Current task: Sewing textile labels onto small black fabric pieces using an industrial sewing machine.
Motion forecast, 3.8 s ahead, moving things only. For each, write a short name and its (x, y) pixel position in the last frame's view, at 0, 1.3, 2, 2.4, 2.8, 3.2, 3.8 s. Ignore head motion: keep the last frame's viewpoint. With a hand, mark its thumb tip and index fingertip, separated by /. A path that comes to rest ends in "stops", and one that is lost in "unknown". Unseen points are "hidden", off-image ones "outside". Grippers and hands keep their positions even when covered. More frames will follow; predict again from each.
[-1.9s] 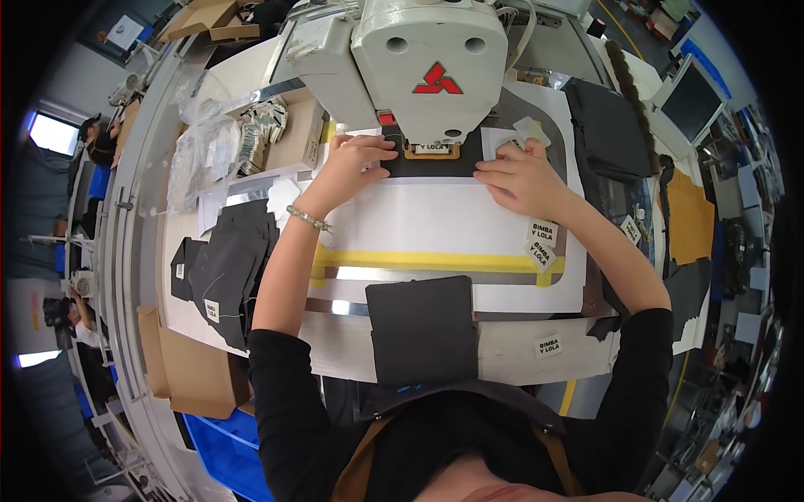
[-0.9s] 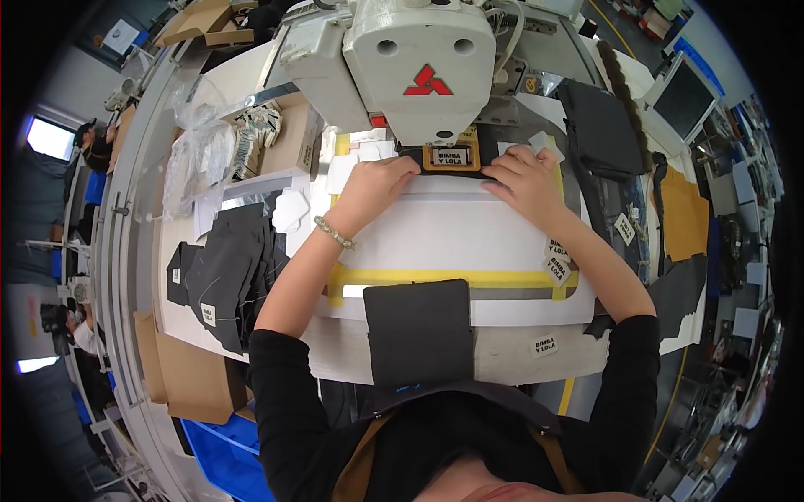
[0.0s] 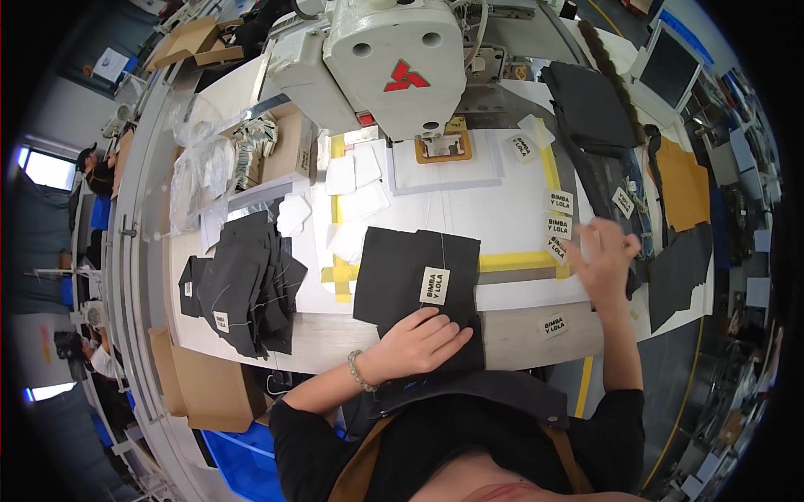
black fabric piece with sewn label: (417, 279) (430, 289) (352, 241) (235, 305) (238, 299) stops
thread snips: hidden (454, 202) (610, 155) (632, 193) (622, 195) (621, 202) (622, 208)
small white backing piece: hidden hidden hidden hidden hidden (350, 226) (345, 194)
left hand: (447, 341)/(465, 329) (453, 339)/(466, 323) (304, 257)/(297, 257) (183, 318)/(193, 320) (232, 283)/(221, 272) (347, 226)/(342, 204) (334, 206)/(330, 200)
right hand: (571, 247)/(582, 236) (475, 200)/(448, 191) (602, 155)/(606, 134) (623, 189)/(628, 172) (616, 195)/(616, 180) (615, 197)/(615, 182) (635, 186)/(635, 172)

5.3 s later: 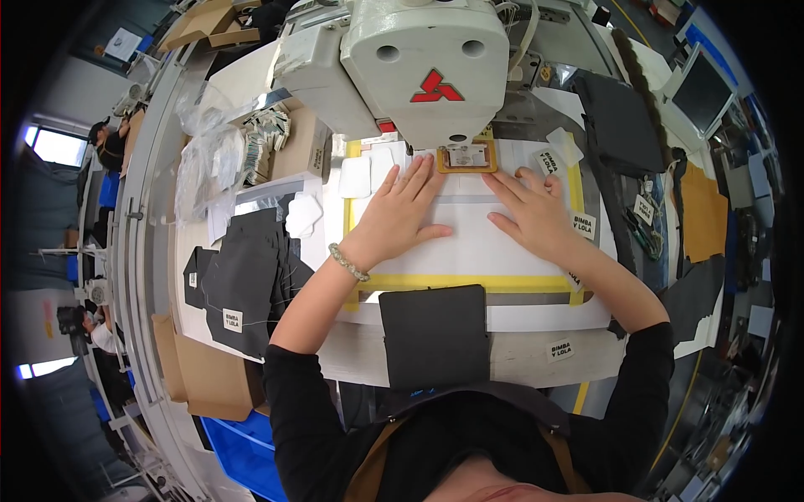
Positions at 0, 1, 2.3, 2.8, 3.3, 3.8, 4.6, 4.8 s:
left hand: (449, 229)/(440, 171) (456, 210)/(451, 155) (478, 243)/(475, 189) (481, 222)/(476, 163) (477, 220)/(478, 163) (476, 213)/(478, 164) (449, 304)/(457, 283) (449, 305)/(455, 287)
right hand: (495, 218)/(489, 176) (494, 215)/(482, 177) (498, 211)/(479, 178) (495, 211)/(485, 182) (494, 215)/(480, 180) (495, 218)/(480, 182) (530, 276)/(521, 257) (519, 305)/(508, 287)

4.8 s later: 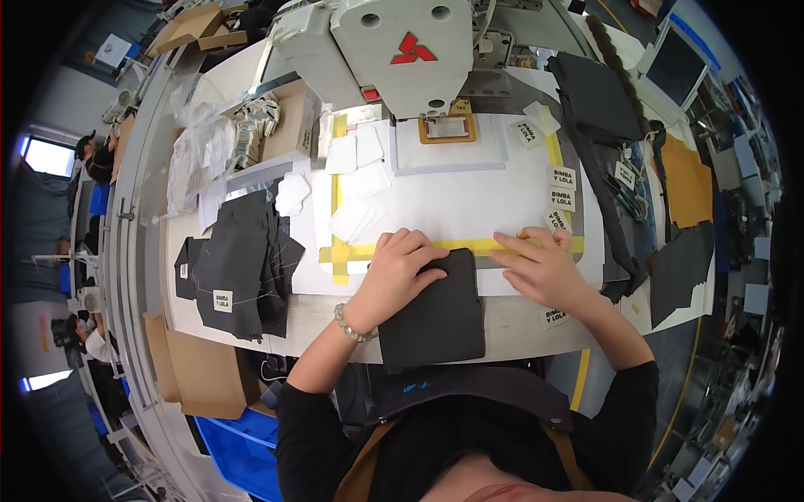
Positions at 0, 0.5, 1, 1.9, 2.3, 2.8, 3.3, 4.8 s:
plain black fabric piece: (431, 310) (431, 310) (431, 310) (431, 310) (431, 307) (431, 307) (430, 306) (455, 240)
left hand: (439, 276)/(444, 256) (439, 274)/(445, 251) (436, 273)/(442, 255) (435, 275)/(441, 258) (448, 268)/(451, 258) (436, 275)/(443, 267) (437, 290)/(453, 254) (499, 292)/(513, 280)
right hand: (510, 274)/(497, 255) (495, 298)/(483, 276) (498, 297)/(484, 278) (492, 293)/(476, 278) (503, 287)/(489, 272) (465, 300)/(460, 273) (467, 293)/(460, 261) (510, 302)/(488, 287)

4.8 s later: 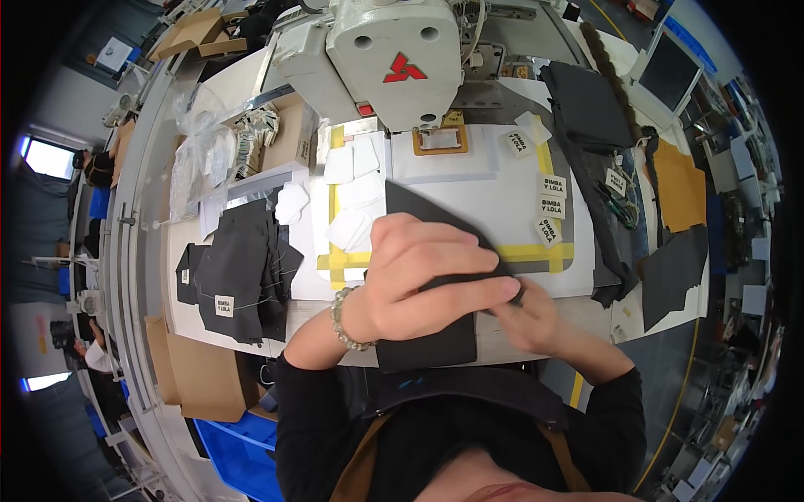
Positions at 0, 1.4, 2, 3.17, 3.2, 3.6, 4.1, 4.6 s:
plain black fabric piece: (446, 248) (496, 199) (504, 214) (495, 214) (495, 214) (494, 215) (492, 214) (502, 200)
left hand: (486, 298)/(497, 286) (445, 227)/(449, 200) (464, 234)/(459, 162) (471, 223)/(459, 162) (472, 213)/(458, 153) (473, 192)/(456, 144) (450, 184)/(450, 150) (480, 257)/(487, 219)
right hand: (501, 308)/(479, 293) (518, 244)/(521, 183) (530, 264)/(536, 207) (529, 264)/(534, 204) (528, 264)/(533, 204) (527, 267)/(529, 208) (526, 262)/(527, 204) (531, 249)/(533, 188)

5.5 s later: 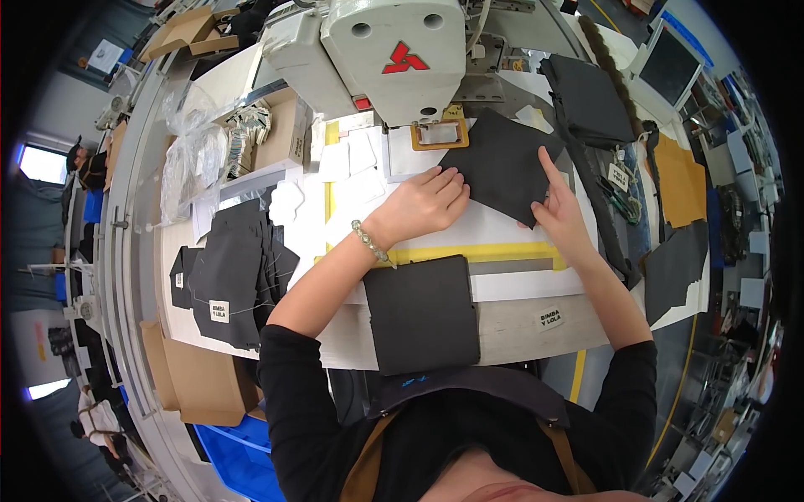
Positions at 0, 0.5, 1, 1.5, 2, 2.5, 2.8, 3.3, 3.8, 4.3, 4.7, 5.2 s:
plain black fabric piece: (502, 164) (434, 139) stops
left hand: (450, 193)/(460, 186) (402, 179)/(410, 165) (417, 186)/(416, 165) (404, 185)/(392, 163) (405, 189)/(394, 166) (401, 187)/(393, 174) (400, 188)/(396, 176) (401, 188)/(398, 170) stops
right hand: (535, 208)/(539, 149) (485, 188)/(478, 139) (481, 191)/(472, 166) (482, 192)/(471, 169) (493, 181)/(485, 163) (505, 175)/(494, 171) (504, 176)/(490, 168) (501, 178)/(483, 164) (500, 175)/(490, 165) (497, 177)/(489, 165) (498, 173)/(492, 162) (519, 151)/(524, 136)

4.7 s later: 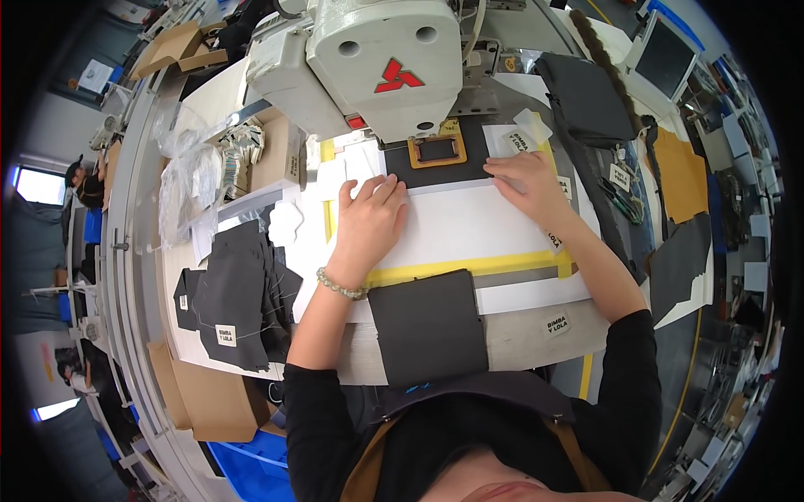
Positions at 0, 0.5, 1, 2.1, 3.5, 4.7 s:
cream BIMBA Y LOLA label: (518, 143) (518, 140) (515, 140) hidden (430, 146) (432, 150)
left hand: (400, 205)/(400, 187) (401, 204)/(400, 185) (399, 204)/(399, 187) (439, 203)/(438, 192) (450, 199)/(432, 158) (435, 193)/(403, 148)
right hand: (499, 182)/(492, 171) (518, 157)/(522, 142) (529, 145)/(530, 144) (484, 188)/(489, 185) (453, 166)/(447, 152) (459, 175)/(435, 158)

